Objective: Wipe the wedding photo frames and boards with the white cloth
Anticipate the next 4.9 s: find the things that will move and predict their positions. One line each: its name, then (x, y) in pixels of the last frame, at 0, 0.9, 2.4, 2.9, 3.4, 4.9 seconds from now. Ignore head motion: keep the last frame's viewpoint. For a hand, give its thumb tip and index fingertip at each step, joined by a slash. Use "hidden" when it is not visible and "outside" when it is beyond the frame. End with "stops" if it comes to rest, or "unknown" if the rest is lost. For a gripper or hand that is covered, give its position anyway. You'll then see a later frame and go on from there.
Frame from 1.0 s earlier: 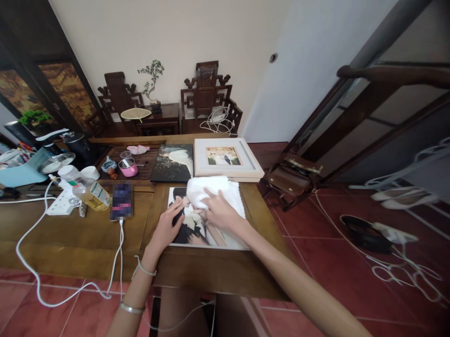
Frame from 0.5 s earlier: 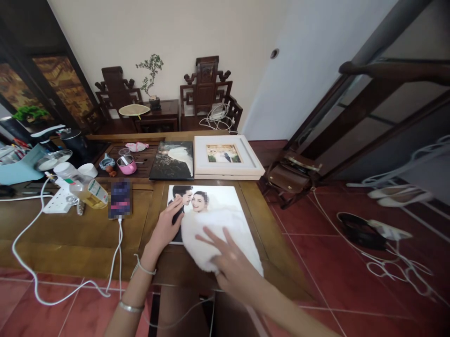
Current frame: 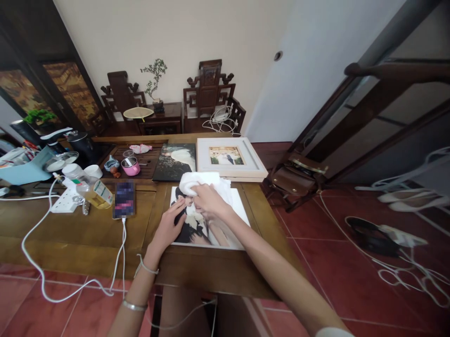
white cloth: (207, 189) (229, 207) (229, 197) (225, 251) (231, 191) (226, 245)
right hand: (198, 198)/(191, 198) (218, 224)/(209, 218) (228, 209)/(216, 209) (232, 284)/(215, 284) (230, 203)/(219, 201) (234, 279)/(217, 280)

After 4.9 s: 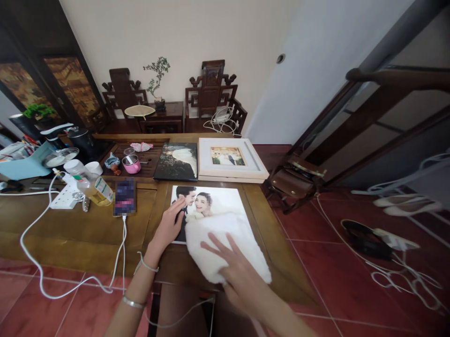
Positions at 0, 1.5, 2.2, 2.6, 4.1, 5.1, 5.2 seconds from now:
white cloth: (226, 244) (304, 242) (344, 236) (282, 237) (236, 200) (234, 194) (241, 205)
white wedding photo board with wooden stand: (210, 216) (242, 212) (207, 224) (203, 219) (207, 218) stops
left hand: (184, 212)/(190, 200) (174, 218)/(164, 204) (165, 208)/(169, 207) (171, 198)/(173, 199) (185, 216)/(184, 200) (182, 214)/(183, 200) (182, 214)/(183, 200)
right hand: (234, 278)/(216, 279) (273, 218)/(281, 207) (337, 239)/(353, 231) (283, 260)/(274, 265) (234, 216)/(219, 214) (232, 210)/(217, 208) (238, 223)/(221, 221)

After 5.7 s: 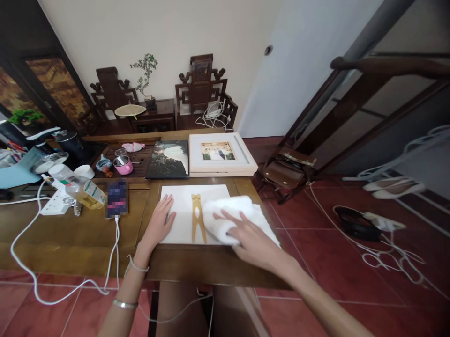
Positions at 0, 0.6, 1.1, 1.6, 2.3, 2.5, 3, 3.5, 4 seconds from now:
white cloth: (239, 220) (238, 226) (225, 196) (227, 245) (210, 215) (213, 245) (203, 192) (206, 233) (189, 200)
left hand: (175, 213)/(177, 198) (175, 212)/(176, 198) (175, 213)/(177, 198) (172, 211)/(176, 198) (171, 211)/(176, 198) (170, 211)/(177, 198) (171, 211)/(176, 198) (171, 211)/(175, 198) (159, 204)/(164, 192)
right hand: (241, 244)/(222, 240) (239, 252)/(227, 253) (221, 213)/(211, 209) (219, 274)/(211, 272) (195, 239)/(190, 235) (202, 276)/(196, 273) (189, 208)/(183, 202) (199, 262)/(190, 258) (177, 225)/(172, 220)

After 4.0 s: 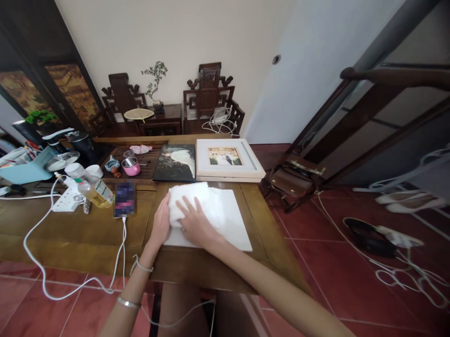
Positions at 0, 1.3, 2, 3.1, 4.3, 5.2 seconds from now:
white cloth: (195, 203) (214, 217) (207, 193) (294, 221) (239, 204) (243, 220)
left hand: (166, 205)/(171, 193) (183, 215)/(185, 204) stops
right hand: (183, 227)/(178, 222) (212, 241)/(201, 235) (203, 207)/(194, 203) (297, 201)/(295, 200) (230, 228)/(223, 224) (239, 247)/(229, 246)

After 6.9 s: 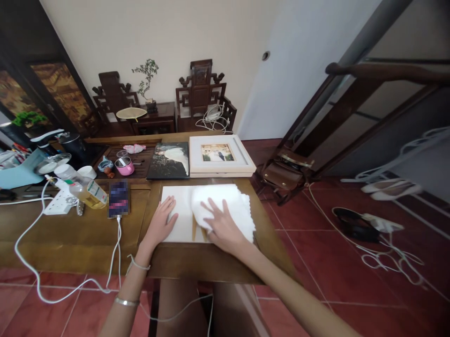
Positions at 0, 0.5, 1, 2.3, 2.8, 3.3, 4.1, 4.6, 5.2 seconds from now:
white cloth: (223, 210) (218, 204) (215, 227) (212, 198) (199, 233) (193, 191) (240, 219) (226, 194) (239, 237)
left hand: (177, 214)/(179, 200) (178, 214)/(179, 200) (177, 214)/(179, 200) (178, 213)/(179, 201) (167, 207)/(171, 195) (176, 212)/(180, 202) stops
right hand: (212, 229)/(203, 224) (212, 224)/(203, 223) (207, 253)/(196, 248) (203, 215)/(195, 209) (191, 265)/(181, 259) (178, 197)/(178, 198) (238, 240)/(232, 245) (218, 204)/(217, 209) (243, 267)/(236, 273)

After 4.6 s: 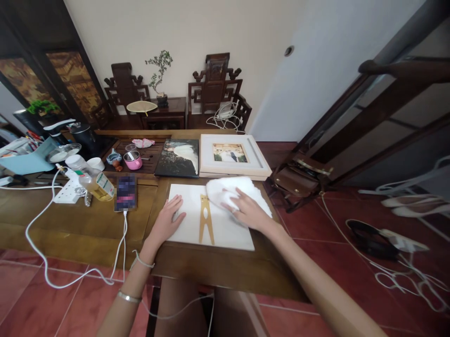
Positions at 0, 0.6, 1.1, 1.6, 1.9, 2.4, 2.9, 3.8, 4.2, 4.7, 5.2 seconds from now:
white cloth: (237, 197) (249, 243) (235, 193) (249, 245) (234, 197) (228, 242) (216, 193) (215, 201) (212, 237) (208, 195) (221, 192)
left hand: (185, 213)/(187, 200) (185, 213)/(186, 200) (184, 212)/(185, 199) (184, 213)/(186, 200) (184, 213)/(186, 199) (184, 213)/(186, 200) (185, 213)/(186, 199) (179, 208)/(178, 191) (175, 206)/(176, 191) (183, 212)/(189, 202) (183, 212)/(187, 203)
right hand: (228, 207)/(226, 211) (251, 274)/(243, 280) (224, 206)/(218, 205) (244, 268)/(242, 277) (217, 201)/(214, 202) (222, 273)/(211, 270) (204, 207)/(196, 201) (196, 216)/(189, 210) (197, 266)/(188, 260) (187, 201)/(187, 199) (210, 196)/(208, 193)

